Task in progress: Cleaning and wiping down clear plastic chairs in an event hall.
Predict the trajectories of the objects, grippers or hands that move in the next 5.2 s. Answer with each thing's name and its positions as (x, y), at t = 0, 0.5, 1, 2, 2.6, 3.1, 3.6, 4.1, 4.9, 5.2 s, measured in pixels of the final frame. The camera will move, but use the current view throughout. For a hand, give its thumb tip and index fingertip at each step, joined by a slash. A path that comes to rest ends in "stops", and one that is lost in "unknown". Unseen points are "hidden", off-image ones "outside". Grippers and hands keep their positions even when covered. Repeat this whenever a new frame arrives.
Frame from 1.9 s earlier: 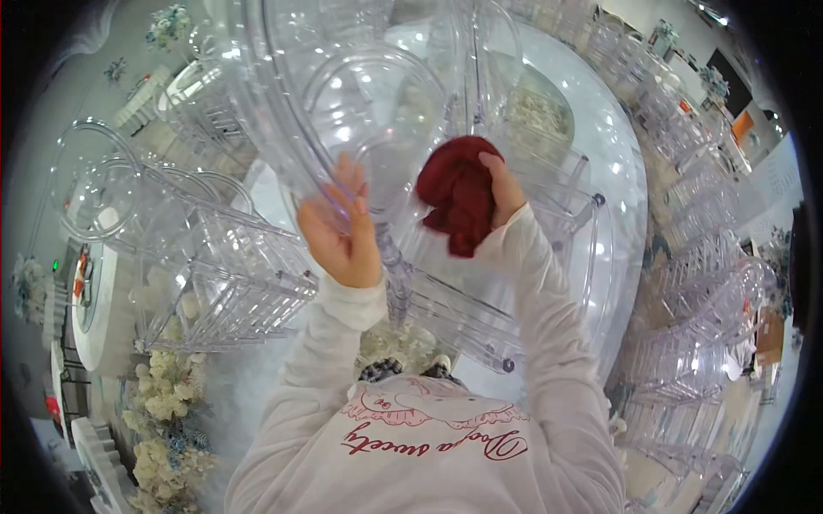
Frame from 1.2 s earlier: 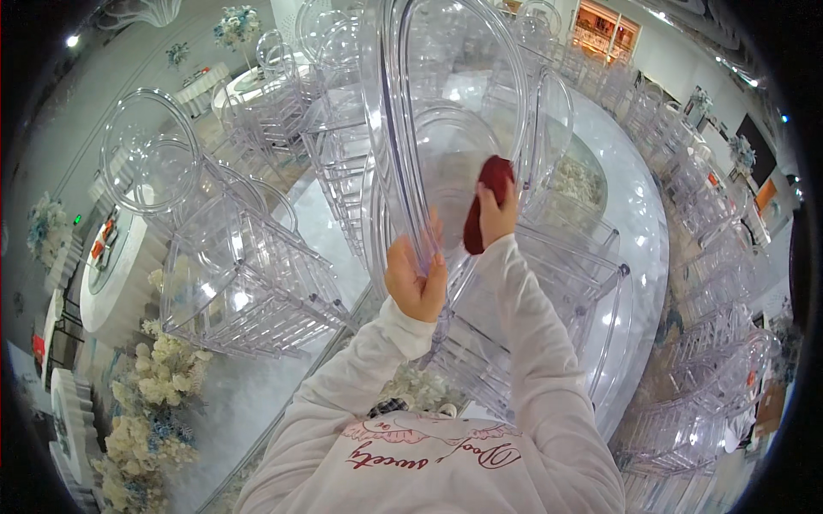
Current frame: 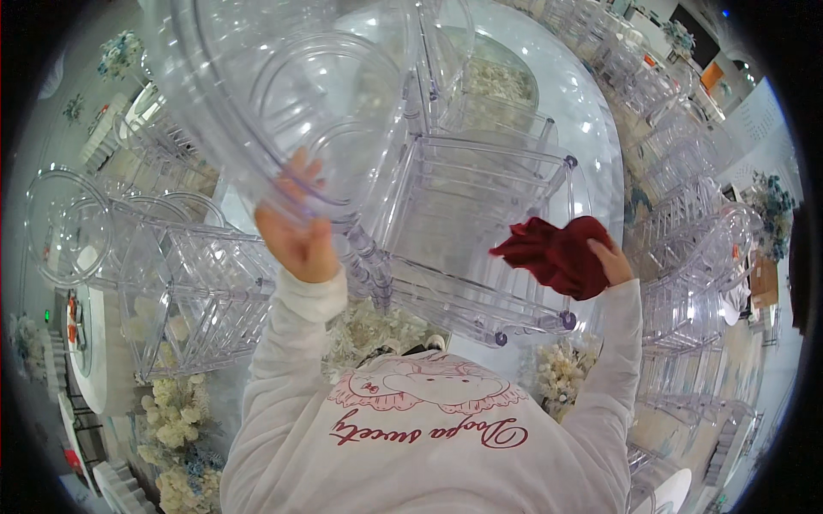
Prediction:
dark red cloth: (559, 254) (568, 249) (617, 350) outside outside (379, 509) outside (378, 486) (485, 301) (491, 276)
clear plastic round-back chair: (396, 190) (445, 217) (402, 314) outside outside (447, 498) (468, 510) outside stops
clear plastic round-back chair: (414, 212) (414, 212) (414, 212) (414, 212) (414, 212) (414, 212) (414, 212) (414, 212) (398, 236) (413, 223)
left hand: (286, 191)/(279, 161) (284, 112)/(323, 100) (111, 242)/(216, 143) outside/(456, 511) (474, 478)/(482, 472) (438, 445)/(443, 443) (448, 469)/(460, 462) (356, 404)/(359, 401) (230, 260)/(231, 221) (224, 257)/(219, 241)
right hand: (592, 236)/(581, 221) (583, 223)/(559, 218) (642, 314)/(619, 318) outside outside (389, 504)/(387, 505) outside (362, 478)/(363, 479) (474, 314)/(487, 293) (485, 276)/(501, 257)

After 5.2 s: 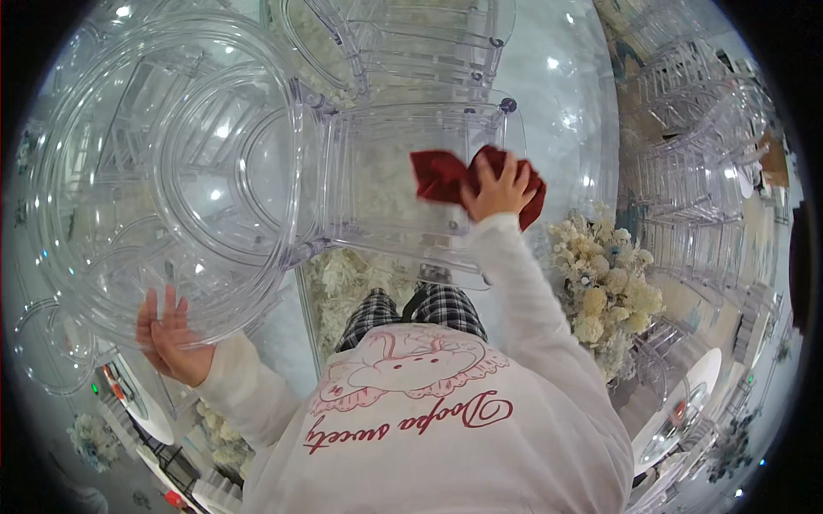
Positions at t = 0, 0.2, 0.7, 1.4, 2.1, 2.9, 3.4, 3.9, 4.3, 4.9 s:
dark red cloth: (473, 182) (487, 115) (461, 221) (426, 231) (379, 223) (176, 139) (121, 307) (359, 215) (490, 219) (503, 328)
clear plastic round-back chair: (328, 173) (350, 141) (313, 124) (236, 144) (212, 166) (168, 209) (167, 216) (182, 235) (325, 179) (322, 342)
left hand: (149, 324)/(143, 302) (150, 323)/(141, 303) (154, 336)/(145, 317) (169, 354)/(160, 328) (178, 358)/(164, 325) (178, 333)/(167, 303) (178, 347)/(174, 301) (166, 342)/(176, 279) (155, 177)/(195, 128) (92, 451)/(85, 341)
right hand: (467, 184)/(481, 157) (496, 127)/(510, 108) (476, 232)/(471, 202) (413, 256)/(401, 237) (366, 250)/(350, 233) (184, 179)/(171, 152) (159, 353)/(142, 353) (371, 212)/(369, 188) (524, 187)/(539, 172) (548, 315)/(537, 297)

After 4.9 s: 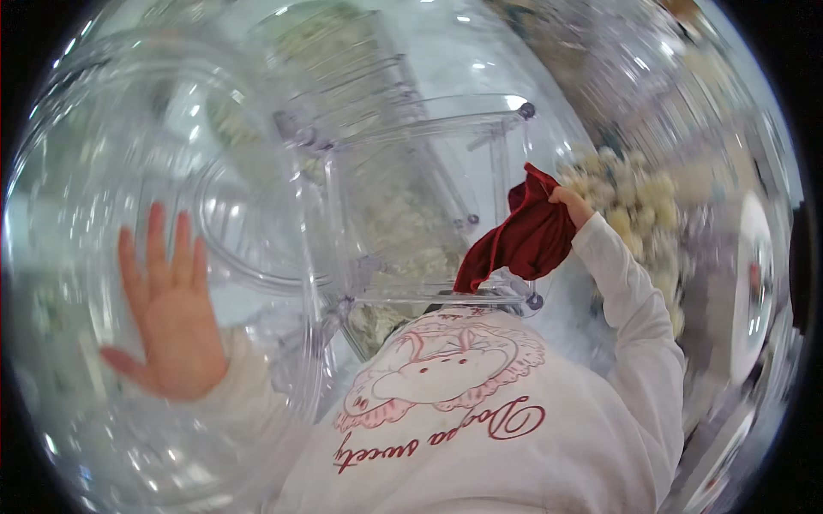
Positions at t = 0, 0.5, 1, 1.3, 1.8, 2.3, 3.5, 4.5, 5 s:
dark red cloth: (525, 234) (503, 442) (463, 507) outside outside (588, 463) (538, 383) (446, 192) (411, 124)
clear plastic round-back chair: (341, 231) (426, 472) (478, 503) outside (591, 496) (613, 426) (639, 393) hidden hidden
clear plastic round-back chair: (341, 206) (341, 206) (341, 206) (341, 206) (341, 206) (341, 206) (341, 206) (324, 184) (330, 163)
left hand: (95, 348)/(132, 221) (145, 501)/(178, 403) outside/(542, 476) outside (620, 494)/(637, 464) (634, 417)/(636, 399) (369, 393)/(378, 386) (194, 211)/(169, 209) (185, 228)/(166, 227)
right hand: (551, 196)/(534, 191) (542, 444)/(538, 429) outside/(489, 507) outside outside (607, 466)/(605, 458) (542, 388)/(542, 377) (446, 216)/(443, 186) (413, 135)/(416, 112)

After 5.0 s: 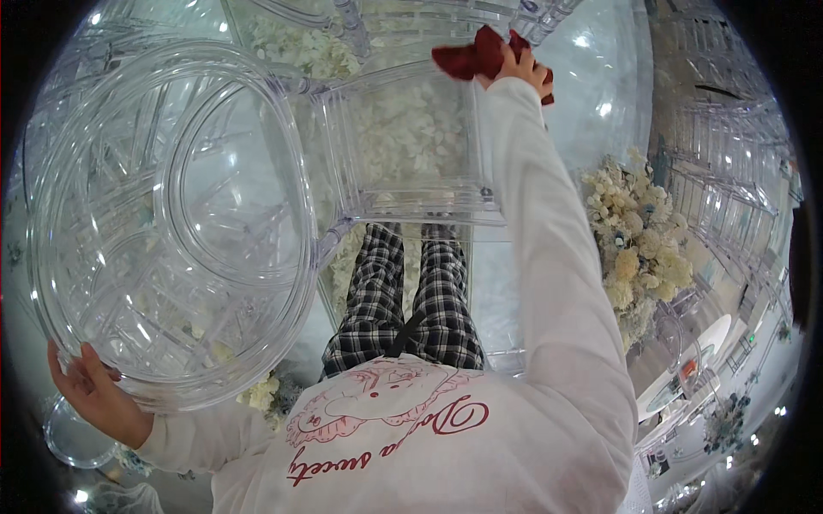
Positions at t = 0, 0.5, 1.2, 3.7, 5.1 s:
dark red cloth: (489, 59) (476, 216) (402, 214) (273, 239) (474, 297)
clear plastic round-back chair: (328, 161) (289, 163) (229, 185) (50, 418) (329, 209)
left hand: (82, 344)/(59, 338) (87, 352)/(64, 349) (91, 354)/(66, 346) (79, 417)/(59, 323) unknown
right hand: (483, 78)/(506, 46) (471, 235)/(470, 210) (397, 244)/(386, 217) (263, 235)/(256, 220) (539, 301)/(540, 285)

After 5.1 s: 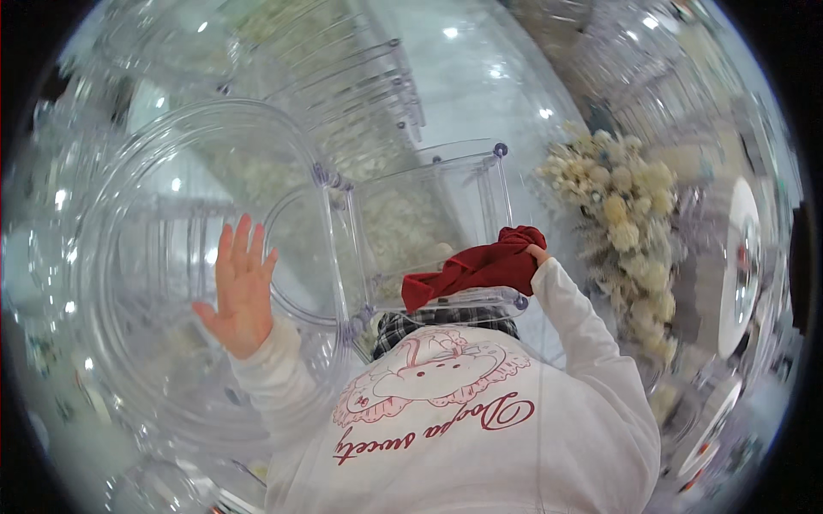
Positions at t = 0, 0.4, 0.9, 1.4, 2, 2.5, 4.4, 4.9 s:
dark red cloth: (478, 269) (489, 372) (442, 442) (458, 508) (518, 501) (517, 497) (622, 408) (633, 401)
clear plastic round-back chair: (354, 251) (493, 416) outside outside (581, 499) outside (653, 421) (637, 395)
right hand: (522, 240)/(522, 236) (540, 396)/(537, 388) (461, 480)/(460, 470) outside outside outside (628, 424)/(629, 418) (622, 417)/(624, 409)

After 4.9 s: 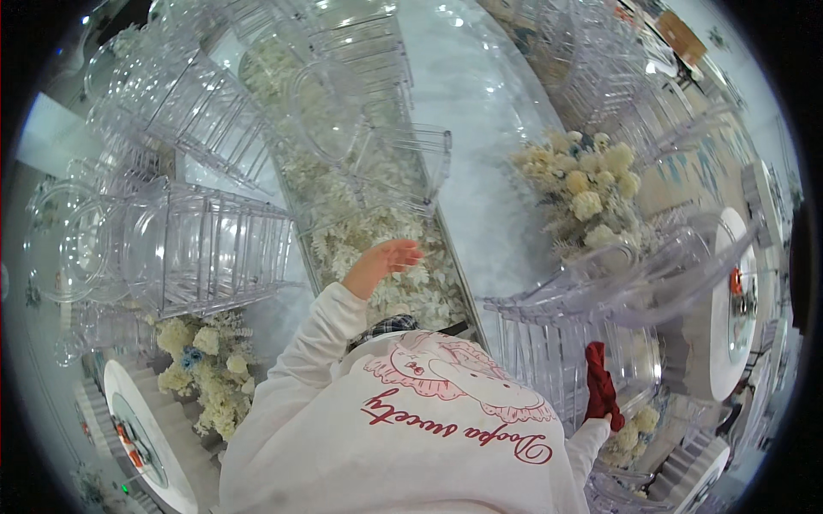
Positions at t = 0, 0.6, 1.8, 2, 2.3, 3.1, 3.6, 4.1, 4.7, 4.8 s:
dark red cloth: (601, 388) hidden (461, 232) (452, 198) (445, 177) (439, 204) (434, 192) (436, 187) (445, 165) (446, 169)
clear plastic round-back chair: (598, 328) (637, 302) stops
left hand: (392, 243)/(417, 244) (342, 190)/(355, 193) (326, 89)/(321, 76) (308, 88)/(304, 71) (291, 88)/(289, 73) (304, 92)/(299, 77) (305, 92)/(301, 76) (302, 90)/(298, 73) (293, 87)/(293, 71) (295, 83)/(294, 69)
right hand: (586, 408)/(590, 398) (562, 344)/(566, 334) (466, 223)/(477, 219) (457, 198)/(469, 194) (437, 181)/(456, 166) (433, 208)/(443, 201) (435, 179)/(449, 171) (429, 189)/(437, 174) (437, 166)/(444, 155) (439, 174)/(446, 162)

